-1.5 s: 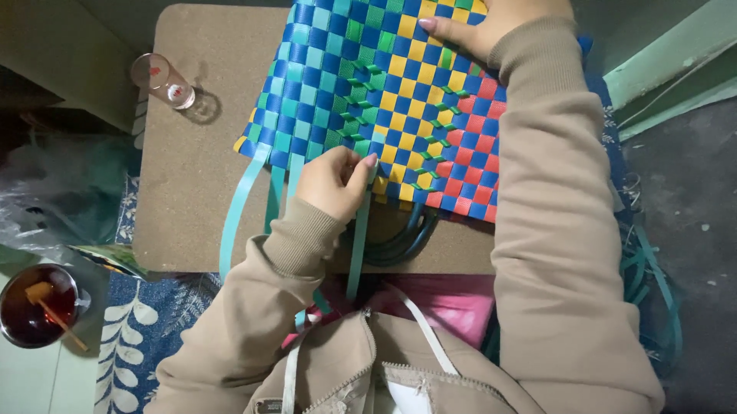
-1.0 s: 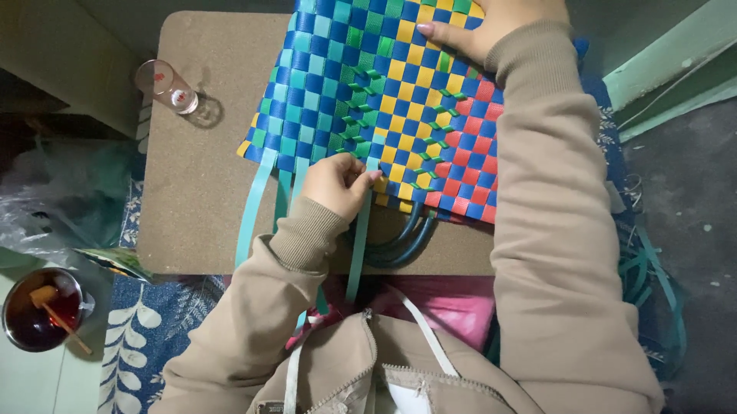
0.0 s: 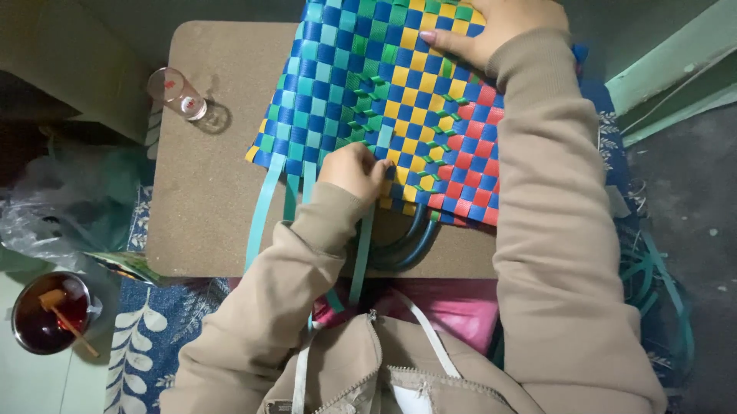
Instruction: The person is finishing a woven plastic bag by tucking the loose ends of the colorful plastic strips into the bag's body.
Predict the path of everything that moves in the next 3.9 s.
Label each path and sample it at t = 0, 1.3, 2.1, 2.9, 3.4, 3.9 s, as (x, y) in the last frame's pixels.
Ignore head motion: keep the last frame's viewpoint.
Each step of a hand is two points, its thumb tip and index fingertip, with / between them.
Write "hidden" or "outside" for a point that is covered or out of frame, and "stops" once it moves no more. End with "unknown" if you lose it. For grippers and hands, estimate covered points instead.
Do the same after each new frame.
light blue plastic strip: (366, 228) (371, 205) (380, 176) (381, 175) (383, 171) (381, 199)
left hand: (388, 160)/(375, 170) (390, 121)/(386, 132) (413, 94)/(408, 103) (364, 111)/(373, 138) (384, 61)/(392, 84) (391, 118)/(374, 104)

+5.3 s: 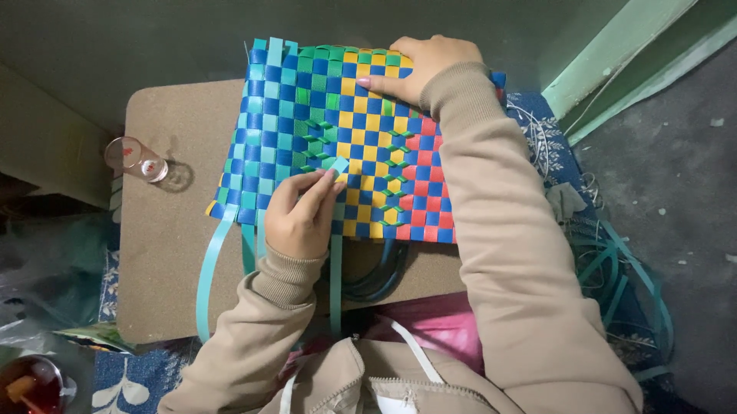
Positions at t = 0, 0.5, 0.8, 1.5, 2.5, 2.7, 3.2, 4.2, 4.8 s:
left hand: (337, 186)/(329, 169) (332, 188)/(330, 170) (334, 187)/(333, 177) (333, 189)/(333, 182) (341, 194)/(340, 184) (339, 195)/(341, 184) (347, 197)/(346, 188) (341, 199)/(343, 184) (334, 195)/(337, 179)

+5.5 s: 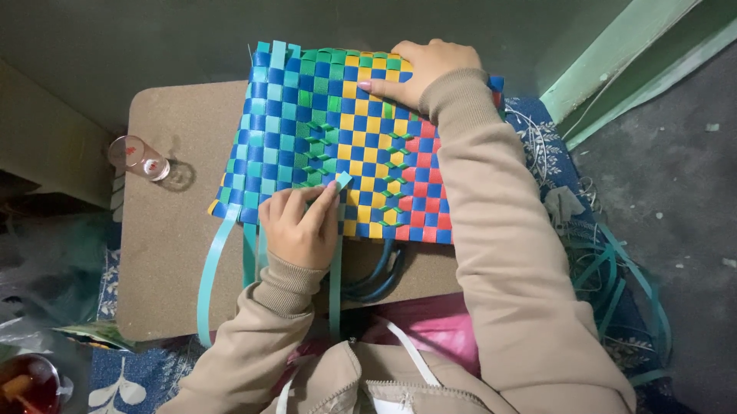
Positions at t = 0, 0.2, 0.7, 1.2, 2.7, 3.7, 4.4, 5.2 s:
light blue plastic strip: (336, 248) (336, 248) (335, 249) (335, 251) (340, 180) (334, 272) (334, 273) (334, 278)
left hand: (333, 196)/(334, 181) (332, 196)/(334, 185) (331, 194)/(335, 185) (333, 197)/(333, 186) (350, 189)/(338, 187) (347, 191)/(337, 172) stops

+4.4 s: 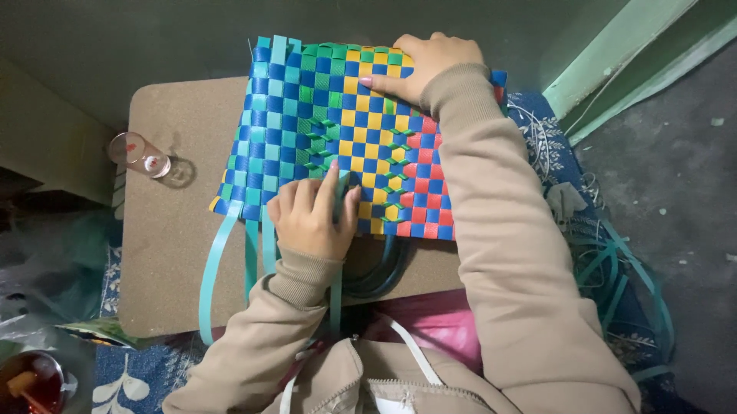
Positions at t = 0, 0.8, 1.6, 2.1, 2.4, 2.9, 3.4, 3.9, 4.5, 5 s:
light blue plastic strip: (336, 269) (336, 274) (335, 280) (336, 278) (336, 281) (335, 286) (335, 272) (338, 227) stops
left hand: (356, 188)/(334, 166) (352, 192)/(342, 181) (354, 188)/(341, 173) (352, 190)/(342, 181) (349, 193)/(341, 180) (345, 185)/(337, 173) (349, 179)/(337, 177) (352, 152)/(332, 125) (350, 152)/(346, 151) (340, 124)/(346, 127)

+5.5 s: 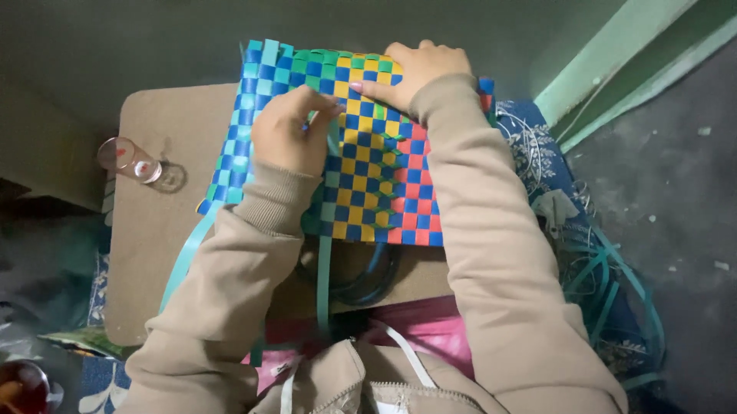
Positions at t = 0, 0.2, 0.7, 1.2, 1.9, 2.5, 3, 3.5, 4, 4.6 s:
light blue plastic strip: (328, 214) (328, 215) (329, 214) (331, 196) (330, 214) (332, 214) (327, 271) (325, 305) (325, 280) (332, 215)
left hand: (334, 101)/(330, 111) (339, 111)/(334, 117) (344, 107)/(342, 117) (352, 76)/(352, 86) (340, 163)/(333, 151) (323, 166)/(331, 146) (327, 168)/(330, 154) (343, 160)/(342, 163) (339, 155)/(341, 147) (320, 171)/(330, 139)

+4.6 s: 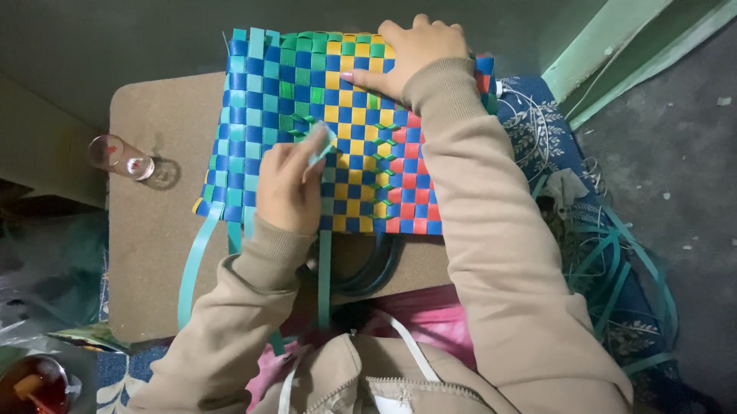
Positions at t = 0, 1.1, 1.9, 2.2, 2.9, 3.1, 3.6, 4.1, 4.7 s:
light blue plastic strip: (327, 207) (326, 186) (329, 206) (331, 194) (331, 206) (330, 205) (330, 206) (329, 222) (328, 247)
left hand: (313, 162)/(320, 128) (323, 62)/(312, 59) (331, 165)/(339, 145) (322, 144)/(307, 98) (343, 137)/(331, 97) (336, 140)/(315, 99) (324, 155)/(322, 137) (330, 167)/(326, 156) (332, 155)/(323, 160)

